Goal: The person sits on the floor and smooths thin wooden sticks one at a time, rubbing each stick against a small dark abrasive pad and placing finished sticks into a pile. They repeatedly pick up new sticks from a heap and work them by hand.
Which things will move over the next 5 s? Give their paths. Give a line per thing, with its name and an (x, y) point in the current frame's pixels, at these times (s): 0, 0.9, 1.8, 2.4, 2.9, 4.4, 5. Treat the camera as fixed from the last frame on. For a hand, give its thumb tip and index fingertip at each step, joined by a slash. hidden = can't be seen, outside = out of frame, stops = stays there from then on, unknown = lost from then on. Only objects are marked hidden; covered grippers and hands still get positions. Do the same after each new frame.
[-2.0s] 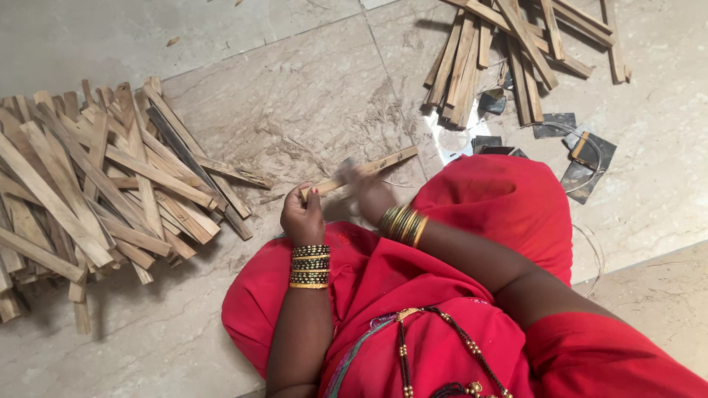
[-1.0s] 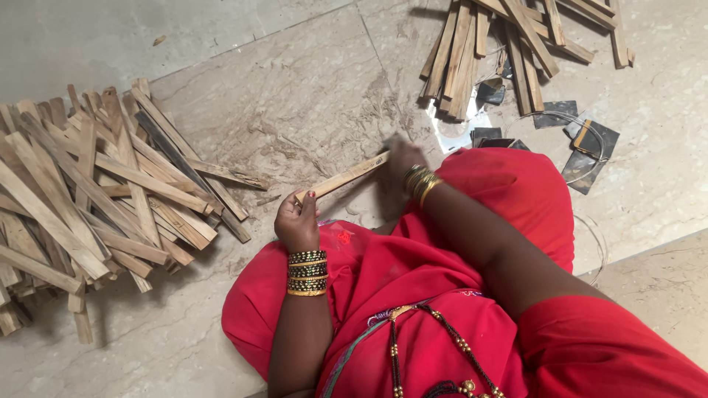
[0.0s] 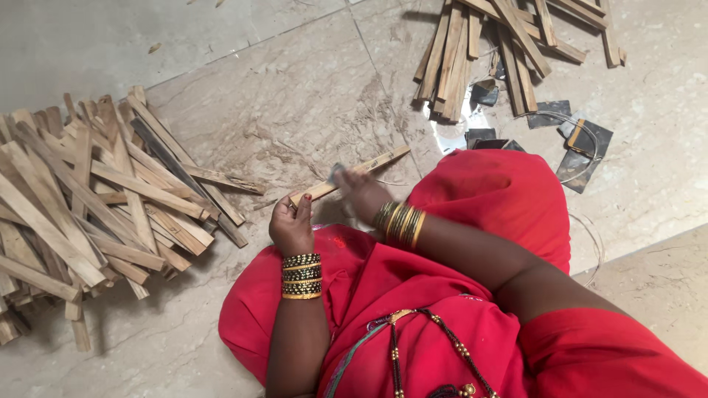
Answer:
small dark abrasive pad: (337, 174) (333, 176) (380, 139) (391, 138) (380, 148) (399, 141) (390, 143)
left hand: (308, 196)/(300, 192) (308, 193)/(297, 205) (314, 193)/(314, 196) (305, 198)/(305, 202) stops
right hand: (353, 194)/(343, 172) (345, 200)/(331, 174) (376, 161)/(374, 141) (393, 148)/(388, 133) (374, 170)/(370, 158) (393, 148)/(394, 138) (384, 152)/(385, 138)

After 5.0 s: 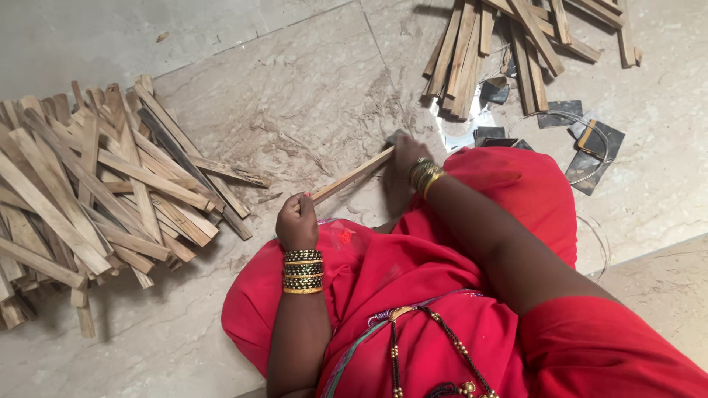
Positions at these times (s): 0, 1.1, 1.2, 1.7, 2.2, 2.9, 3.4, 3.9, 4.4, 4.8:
small dark abrasive pad: (397, 139) (327, 179) (350, 165) (341, 175) (394, 141) (397, 136) (386, 137) (401, 123) (330, 176) (381, 134)
left hand: (306, 194)/(306, 197) (307, 195)/(306, 197) (307, 197)/(306, 199) (303, 192)/(306, 201) (305, 192)/(307, 201) (314, 186)/(316, 197) (317, 185)/(322, 193) (334, 188)/(325, 187) (318, 182)/(316, 197) (316, 184)/(317, 200)
right hand: (390, 147)/(392, 133) (341, 195)/(330, 175) (355, 182)/(346, 167) (358, 197)/(341, 178) (384, 159)/(391, 141) (386, 151)/(393, 132) (383, 148)/(383, 131) (395, 148)/(394, 115) (355, 191)/(332, 172) (382, 154)/(385, 130)

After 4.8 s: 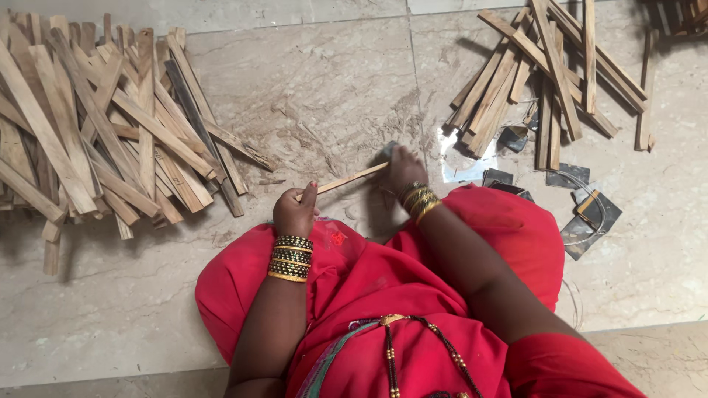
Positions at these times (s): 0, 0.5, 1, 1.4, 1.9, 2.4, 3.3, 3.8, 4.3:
thin wooden stick: (353, 177) (358, 174) (356, 175) (356, 174) (356, 176) (361, 178) (359, 180) (365, 177) (369, 172)
small dark abrasive pad: (391, 151) (352, 166) (359, 162) (405, 145) (355, 166) (348, 173) (397, 157) (339, 183) (418, 150)
left hand: (316, 183)/(313, 199) (316, 184)/(315, 201) (316, 180)/(313, 200) (317, 182)/(313, 198) (316, 184)/(314, 202) (322, 187)/(316, 191) (319, 187)/(313, 190) (320, 185)/(311, 188) (327, 176)/(323, 177)
right hand: (387, 171)/(396, 148) (369, 184)/(354, 161) (365, 181)/(358, 162) (401, 154)/(405, 144) (359, 180)/(355, 165) (355, 188)/(351, 168) (390, 170)/(394, 157) (351, 198)/(346, 173) (406, 155)/(411, 134)

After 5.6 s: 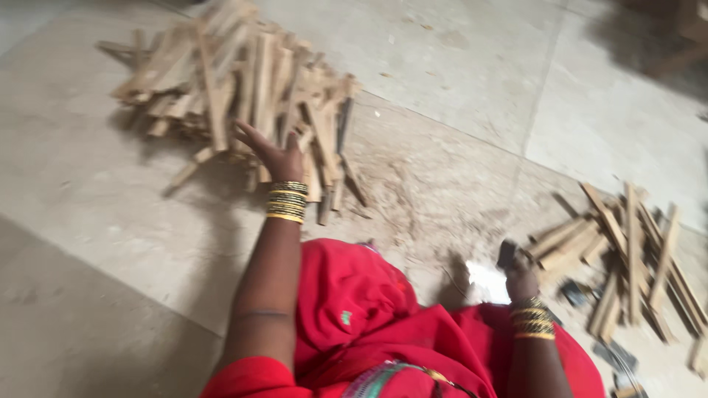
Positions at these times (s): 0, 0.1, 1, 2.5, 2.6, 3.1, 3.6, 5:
small dark abrasive pad: (508, 255) (549, 256) (611, 304) (527, 266) (514, 268) (446, 235) (438, 242) (460, 254)
thin wooden stick: hidden hidden (566, 241) (459, 239) (457, 240) (455, 235) (455, 239) (456, 251)
left hand: (294, 123)/(225, 113) (306, 125)/(247, 103) (529, 280)/(519, 247) (402, 228)/(404, 223) (410, 228)/(413, 224) (416, 237)/(420, 232) (411, 240)/(417, 234) (414, 242)/(417, 234)
right hand: (504, 256)/(502, 243) (543, 260)/(544, 245) (608, 315)/(615, 304) (537, 265)/(531, 267) (516, 260)/(517, 253) (449, 252)/(450, 227) (445, 252)/(438, 226) (456, 263)/(458, 243)

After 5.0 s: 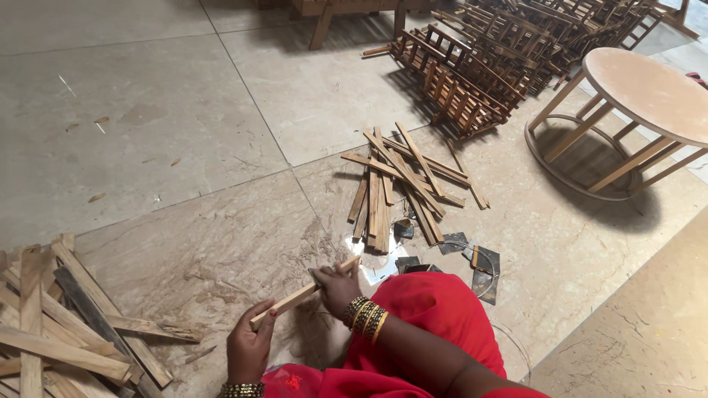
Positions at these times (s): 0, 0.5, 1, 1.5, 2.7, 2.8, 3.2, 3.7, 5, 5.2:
small dark abrasive pad: (317, 275) (317, 278) (341, 266) (327, 276) (288, 304) (322, 281) (344, 268) (263, 307) (250, 319) (286, 298)
thin wooden stick: (305, 292) (304, 293) (304, 296) (304, 300) (296, 305) (296, 304) (294, 301) (286, 303) (282, 302) (280, 306)
left hand: (273, 313)/(270, 302) (274, 316)/(270, 303) (272, 322)/(266, 313) (269, 329)/(265, 318) (240, 331)/(235, 329) (241, 329)/(236, 327) (263, 324)/(255, 310) (237, 322)/(231, 322) (229, 323)/(225, 327) (227, 326)/(225, 330)
right hand: (321, 285)/(308, 269) (324, 286)/(306, 269) (334, 273)/(337, 259) (331, 289)/(317, 265) (300, 322)/(286, 294) (318, 301)/(316, 272) (339, 278)/(338, 254) (293, 323)/(262, 300) (279, 333)/(258, 302) (299, 315)/(278, 289)

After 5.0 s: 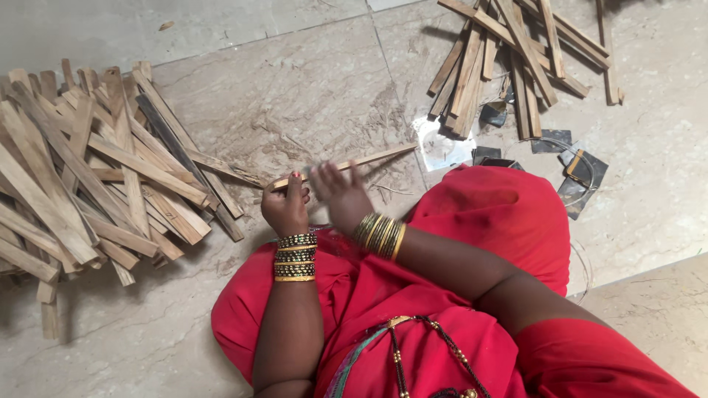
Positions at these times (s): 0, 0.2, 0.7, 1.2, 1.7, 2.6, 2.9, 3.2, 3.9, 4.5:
small dark abrasive pad: (313, 175) (349, 162) (316, 171) (409, 146) (379, 151) (404, 145) (327, 172) (393, 149) (385, 151) (351, 169)
thin wooden stick: (345, 165) (342, 168) (345, 166) (342, 165) (341, 167) (341, 168) (344, 169) (340, 171) (340, 173) (341, 179)
right hand: (339, 193)/(322, 160) (360, 181)/(342, 151) (341, 187)/(320, 159) (399, 153)/(409, 131) (381, 166)/(372, 137) (395, 158)/(398, 129) (351, 183)/(331, 159) (381, 167)/(386, 139) (379, 165)/(378, 139) (361, 183)/(342, 157)

